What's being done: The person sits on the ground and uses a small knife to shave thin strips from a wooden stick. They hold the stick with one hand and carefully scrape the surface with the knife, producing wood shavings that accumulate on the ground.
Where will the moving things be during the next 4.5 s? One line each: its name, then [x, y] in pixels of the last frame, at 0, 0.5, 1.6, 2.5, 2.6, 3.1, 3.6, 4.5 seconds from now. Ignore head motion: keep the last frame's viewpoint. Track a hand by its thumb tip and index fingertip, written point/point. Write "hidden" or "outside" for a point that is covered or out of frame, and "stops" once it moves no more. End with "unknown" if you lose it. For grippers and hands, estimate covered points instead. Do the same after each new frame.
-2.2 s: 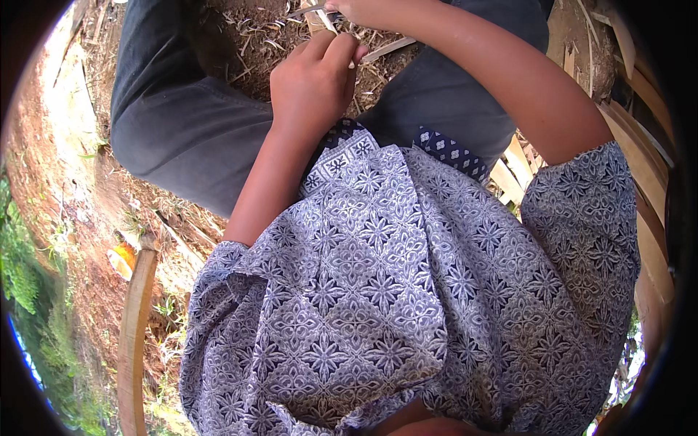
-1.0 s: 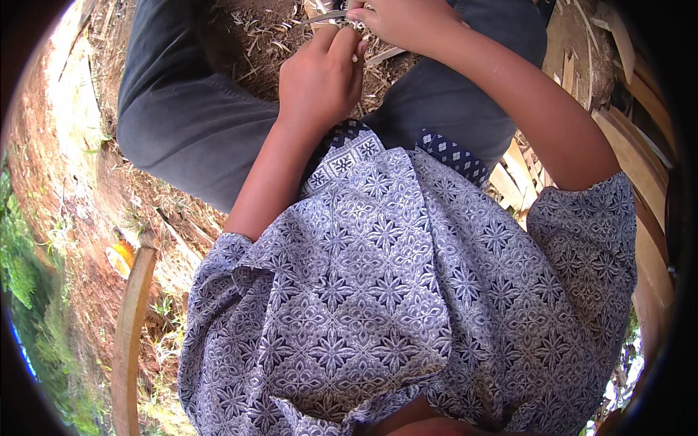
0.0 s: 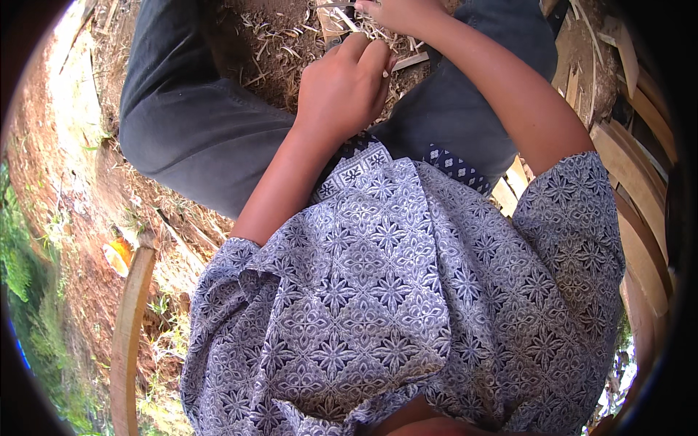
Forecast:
small knife with wooden handle: [345, 4] [373, 32] [342, 1] outside outside [337, 6] [352, 31] [363, 25]
thin wooden stick: [353, 27] [347, 28] [345, 24] [333, 27] [337, 27] [356, 39] [353, 43] [353, 34]
left hand: [387, 61]/[377, 61] [376, 58]/[368, 56] [367, 46]/[359, 47] [346, 50]/[344, 56] [348, 50]/[346, 56] [374, 64]/[362, 73] [381, 71]/[364, 75] [378, 60]/[365, 65]
right hand: [357, 3]/[365, 2] [397, 34]/[404, 32] [360, 1]/[366, 0] [307, 3]/[333, 4] outside/[333, 0] outside [372, 35]/[374, 31] [380, 27]/[386, 27]

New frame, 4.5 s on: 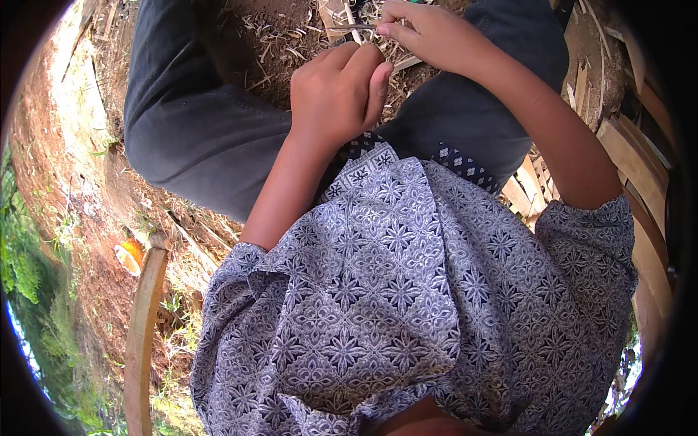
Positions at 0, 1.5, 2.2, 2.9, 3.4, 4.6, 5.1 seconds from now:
small knife with wooden handle: [366, 26] [379, 23] [379, 16] [369, 14] outside outside outside
thin wooden stick: [357, 37] [357, 26] [364, 33] [364, 31] [331, 36] [310, 42] [327, 42]
left hand: [383, 63]/[371, 68] [410, 66]/[385, 67] [403, 65]/[383, 67] [402, 62]/[386, 62] [229, 20]/[257, 16] [306, 39]/[330, 42] [319, 73]/[348, 66]
right hand: [384, 27]/[390, 27] [395, 27]/[406, 24] [401, 19]/[408, 19] [386, 16]/[396, 14] [372, 26]/[374, 22] [324, 11]/[334, 12] [333, 12]/[339, 8]

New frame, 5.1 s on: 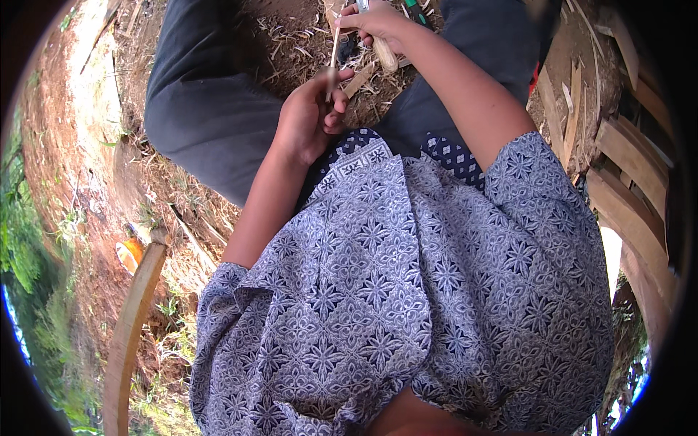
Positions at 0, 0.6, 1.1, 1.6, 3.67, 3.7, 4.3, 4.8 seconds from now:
small knife with wooden handle: [364, 11] [341, 55] [337, 49] [342, 30] [348, 20] [349, 20] [348, 24] [347, 29]
thin wooden stick: [334, 52] [333, 47] [331, 40] [333, 38] [339, 20] [340, 20] [343, 23] [334, 21]
left hand: [324, 79]/[351, 74] [330, 70]/[343, 70] [334, 64]/[342, 64] [340, 48]/[343, 55] [335, 37]/[324, 39] [335, 36]/[324, 38] [342, 40]/[329, 43] [336, 39]/[322, 45]
right hand: [341, 25]/[347, 22] [359, 56]/[359, 50] [358, 53]/[358, 49] [357, 36]/[358, 30] [362, 18]/[369, 20] [361, 22]/[369, 23] [376, 11]/[384, 14] [360, 30]/[370, 29]

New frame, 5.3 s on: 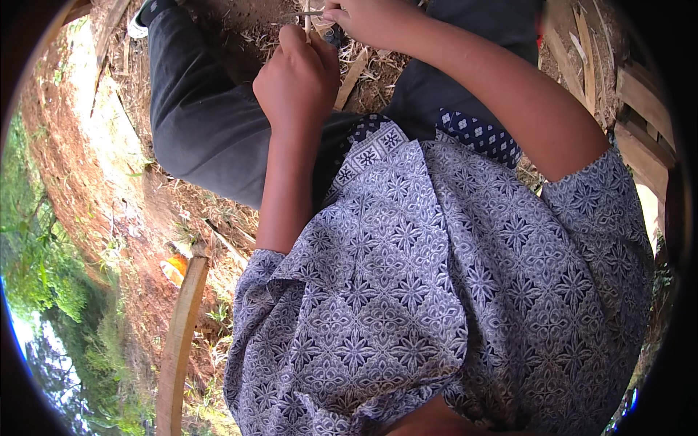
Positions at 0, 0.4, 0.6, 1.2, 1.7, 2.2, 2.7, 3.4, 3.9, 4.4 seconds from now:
small knife with wooden handle: [315, 13] [314, 7] [301, 19] [308, 12] [312, 8] [303, 28] outside [296, 26] outside [318, 12]
thin wooden stick: [308, 21] [300, 22] [297, 16] [300, 16] [303, 18] [298, 19] [293, 21] [298, 20] [299, 22] [310, 25]
left hand: [313, 38]/[301, 45] [305, 38]/[293, 44] [302, 29]/[290, 41] [299, 33]/[288, 44] [300, 32]/[292, 43] [298, 38]/[287, 48] [288, 43]/[279, 52] [298, 41]/[288, 51] [295, 44]/[288, 60] [320, 43]/[309, 61]
right hand: [329, 14]/[338, 11] [329, 6]/[336, 6] [322, 16]/[331, 14] outside [327, 9]/[335, 10] [323, 26]/[335, 25] [342, 2]/[348, 3] [313, 21]/[317, 20] outside [335, 10]/[337, 9]

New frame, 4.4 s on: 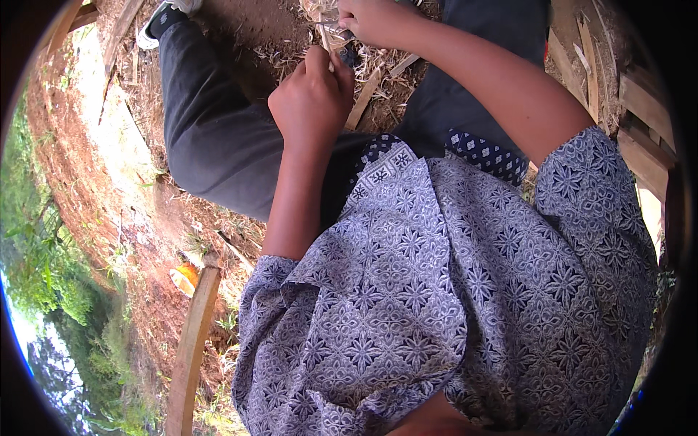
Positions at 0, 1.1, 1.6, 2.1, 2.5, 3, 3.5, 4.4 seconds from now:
small knife with wooden handle: [330, 23] [331, 25] [347, 3] [343, 21] [341, 18] [344, 18] [347, 16] [353, 13]
thin wooden stick: [325, 38] [315, 34] [337, 38] [343, 40] [342, 36] [339, 41] stops
left hand: [334, 56]/[324, 72] [326, 51]/[315, 63] [358, 65]/[344, 77] [364, 66]/[351, 77] [366, 50]/[346, 67] [348, 47]/[335, 65] [354, 52]/[342, 69] [350, 48]/[338, 70]
right hand: [348, 21]/[349, 20] [347, 24]/[353, 19] [365, 6]/[373, 6] [360, 19]/[367, 18] [355, 16]/[359, 15] [357, 18]/[363, 18] [374, 2]/[378, 3] [369, 13]/[378, 16]

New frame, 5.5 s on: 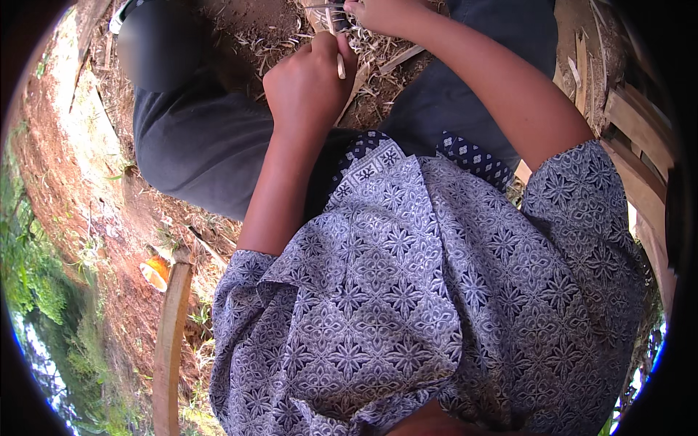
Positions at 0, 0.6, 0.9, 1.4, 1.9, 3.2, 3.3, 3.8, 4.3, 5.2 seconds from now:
small knife with wooden handle: [335, 5] [361, 6] [374, 7] [398, 10] [408, 8] [341, 6] [342, 10] [350, 36] [332, 26] outside
thin wooden stick: [333, 33] [338, 37] [338, 31] [346, 38] [342, 35] [339, 38] [340, 37] [341, 46] [324, 37] [325, 13]
left hand: [342, 40]/[326, 60] [349, 48]/[331, 65] [352, 46]/[334, 62] [359, 55]/[342, 68] [356, 54]/[338, 66] [353, 57]/[335, 71] [354, 57]/[336, 71] [353, 59]/[334, 72] [337, 52]/[320, 66] [340, 72]/[309, 68]
right hand: [349, 5]/[354, 4] [360, 4]/[368, 5] [356, 3]/[363, 2] outside/[369, 2] outside [359, 3]/[365, 3] outside [366, 39]/[373, 34] [348, 33]/[355, 29] outside/[323, 3]

